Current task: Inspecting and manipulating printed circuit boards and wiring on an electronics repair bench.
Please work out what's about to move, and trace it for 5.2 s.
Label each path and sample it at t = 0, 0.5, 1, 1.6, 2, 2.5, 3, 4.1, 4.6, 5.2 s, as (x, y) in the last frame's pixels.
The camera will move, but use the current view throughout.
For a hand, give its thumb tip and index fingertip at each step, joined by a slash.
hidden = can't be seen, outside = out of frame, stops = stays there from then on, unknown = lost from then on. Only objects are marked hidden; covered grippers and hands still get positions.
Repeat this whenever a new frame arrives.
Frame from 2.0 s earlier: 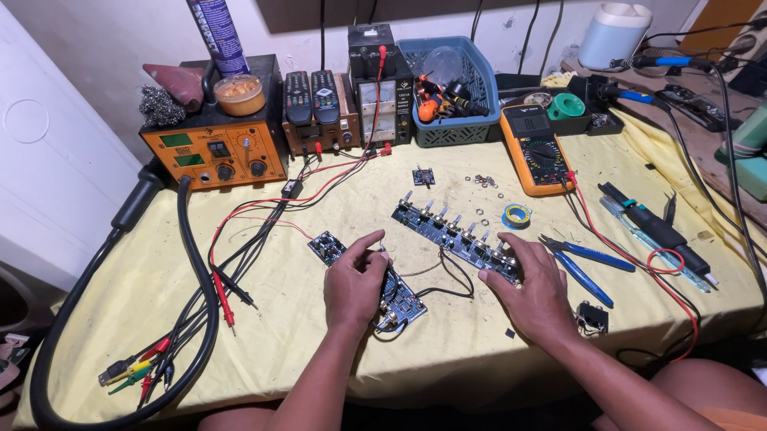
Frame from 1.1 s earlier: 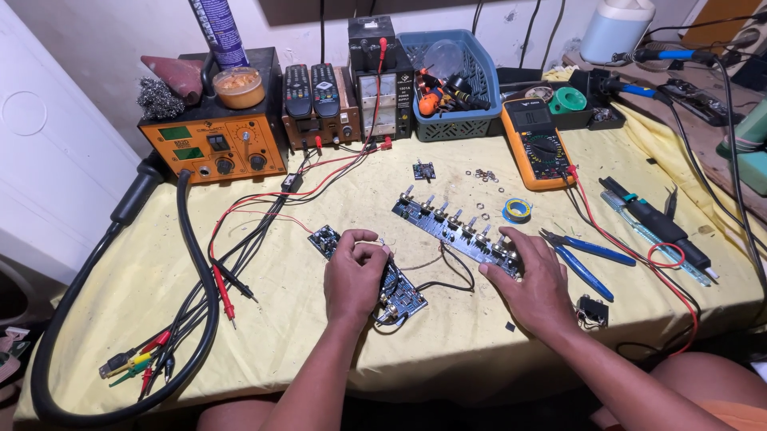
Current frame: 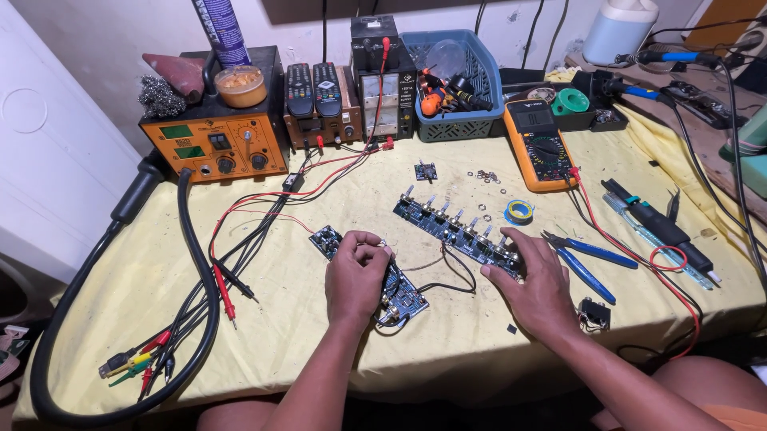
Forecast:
right hand: (486, 267)/(505, 229) (485, 267)/(504, 229) (487, 266)/(505, 229) (487, 264)/(506, 232) (445, 277)/(439, 245) (432, 298)/(425, 274) (432, 298)/(427, 274) (434, 297)/(427, 273) (472, 272)/(482, 252) (465, 269)/(477, 262)

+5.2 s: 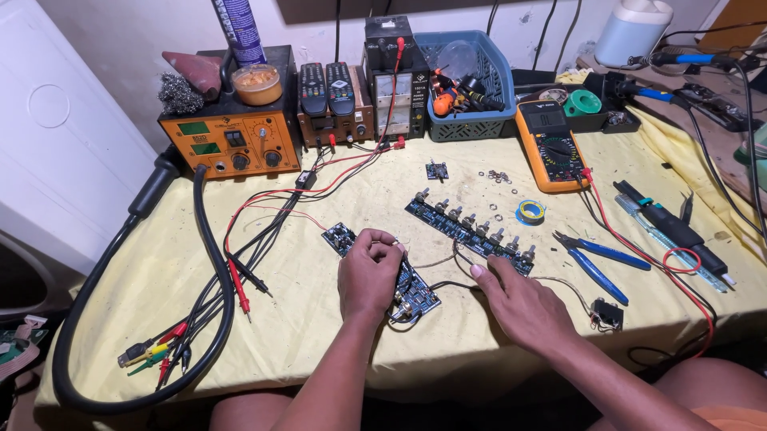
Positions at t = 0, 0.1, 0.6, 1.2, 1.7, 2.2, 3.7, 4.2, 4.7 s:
black wire with stripped end: (403, 255) (402, 256) (402, 254) (403, 254) (404, 253) (391, 236) (358, 259) (378, 219) (378, 219)
left hand: (400, 246)/(394, 249) (400, 246)/(394, 249) (396, 248)/(397, 252) (400, 246)/(394, 249) (402, 245)/(394, 246) (392, 238)/(382, 222) (366, 271)/(357, 256) (406, 291)/(370, 272) (411, 298)/(382, 259)
right hand: (477, 267)/(488, 261) (479, 267)/(488, 260) (480, 270)/(488, 261) (479, 271)/(488, 262) (481, 271)/(489, 260) (492, 276)/(489, 258) (490, 277)/(485, 265) stops

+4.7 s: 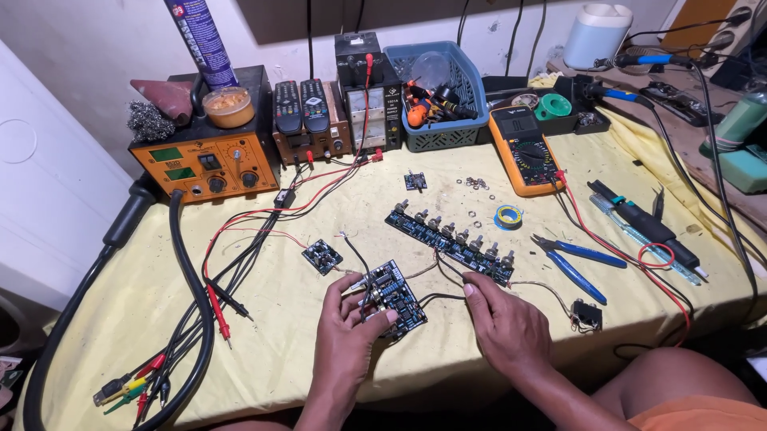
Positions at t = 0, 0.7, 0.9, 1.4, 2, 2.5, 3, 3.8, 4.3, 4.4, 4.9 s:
square blue circuit board: (392, 299) (392, 299) (391, 299) (391, 295) (379, 279) stops
left hand: (394, 314)/(363, 275) (392, 312)/(361, 275) (392, 312)/(361, 276) (391, 302)/(360, 270) (381, 283)/(370, 267) (369, 278)/(367, 264) (370, 282)/(366, 265) (369, 282)/(367, 263) (370, 282)/(368, 266) (370, 282)/(368, 264) (360, 272)/(366, 272)

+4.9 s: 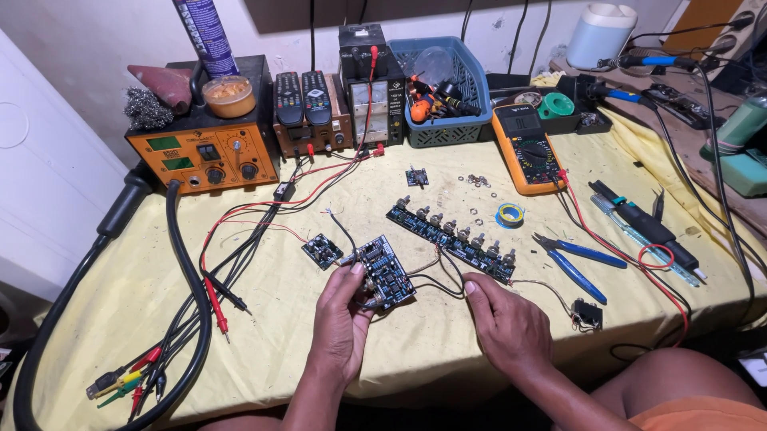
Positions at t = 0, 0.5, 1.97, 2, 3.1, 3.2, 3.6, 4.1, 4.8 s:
black wire with stripped end: (345, 232) (345, 232) (376, 226) (377, 226) (412, 252) stops
left hand: (360, 266)/(366, 266) (347, 269)/(360, 258) (363, 279)/(359, 258) (365, 278)/(360, 257) (373, 273)/(367, 262) stops

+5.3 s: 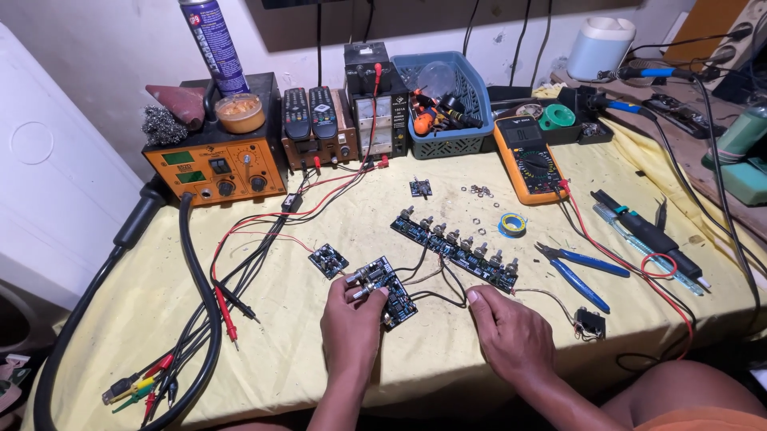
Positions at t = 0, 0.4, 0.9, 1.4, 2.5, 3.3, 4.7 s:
square blue circuit board: (383, 292) (387, 298) (393, 298) (400, 297) stops
black wire with stripped end: (417, 266) (417, 266) (418, 255) (394, 222) (343, 211) (365, 203) (401, 231)
left hand: (382, 287)/(364, 278) (374, 288)/(347, 281) (407, 267)/(406, 263) (392, 232)/(402, 228) (342, 219)/(358, 216) (360, 211)/(371, 218) (396, 231)/(401, 229)

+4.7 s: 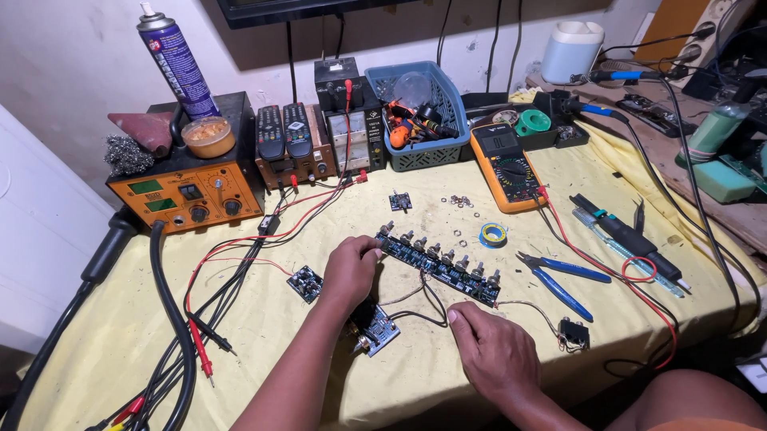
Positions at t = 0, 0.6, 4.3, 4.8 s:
black wire with stripped end: (379, 250) (388, 259) (381, 272) (381, 272)
left hand: (375, 248)/(381, 246) (376, 265)/(382, 271) (359, 294)/(340, 282) (360, 294)/(341, 282)

